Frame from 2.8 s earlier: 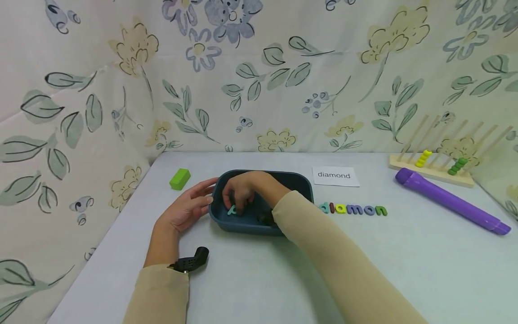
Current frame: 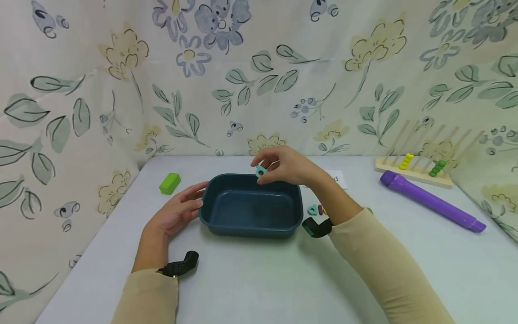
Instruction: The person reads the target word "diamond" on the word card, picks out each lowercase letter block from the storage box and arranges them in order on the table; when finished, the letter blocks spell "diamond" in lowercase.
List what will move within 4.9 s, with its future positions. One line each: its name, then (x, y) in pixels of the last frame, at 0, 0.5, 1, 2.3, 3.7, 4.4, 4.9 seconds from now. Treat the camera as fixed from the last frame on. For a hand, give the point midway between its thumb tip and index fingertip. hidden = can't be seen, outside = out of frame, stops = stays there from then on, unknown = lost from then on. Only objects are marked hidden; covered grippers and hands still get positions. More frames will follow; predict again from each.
teal lowercase letter d block: (261, 171) (270, 166) (278, 164) (311, 177) (365, 189) (387, 196) (391, 206)
right hand: (254, 174) (264, 168) (275, 165) (308, 178) (365, 190) (388, 196) (392, 207)

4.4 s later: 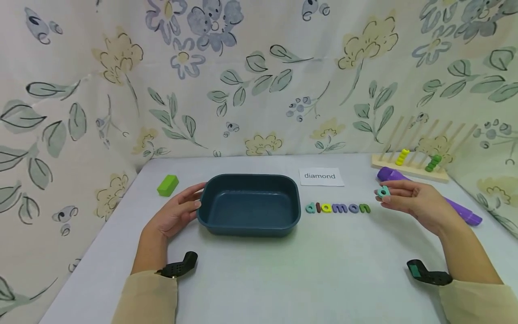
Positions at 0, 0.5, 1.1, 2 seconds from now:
teal lowercase letter d block: (383, 192) (387, 202) (378, 207) (376, 207)
right hand: (384, 192) (388, 203) (379, 208) (376, 208)

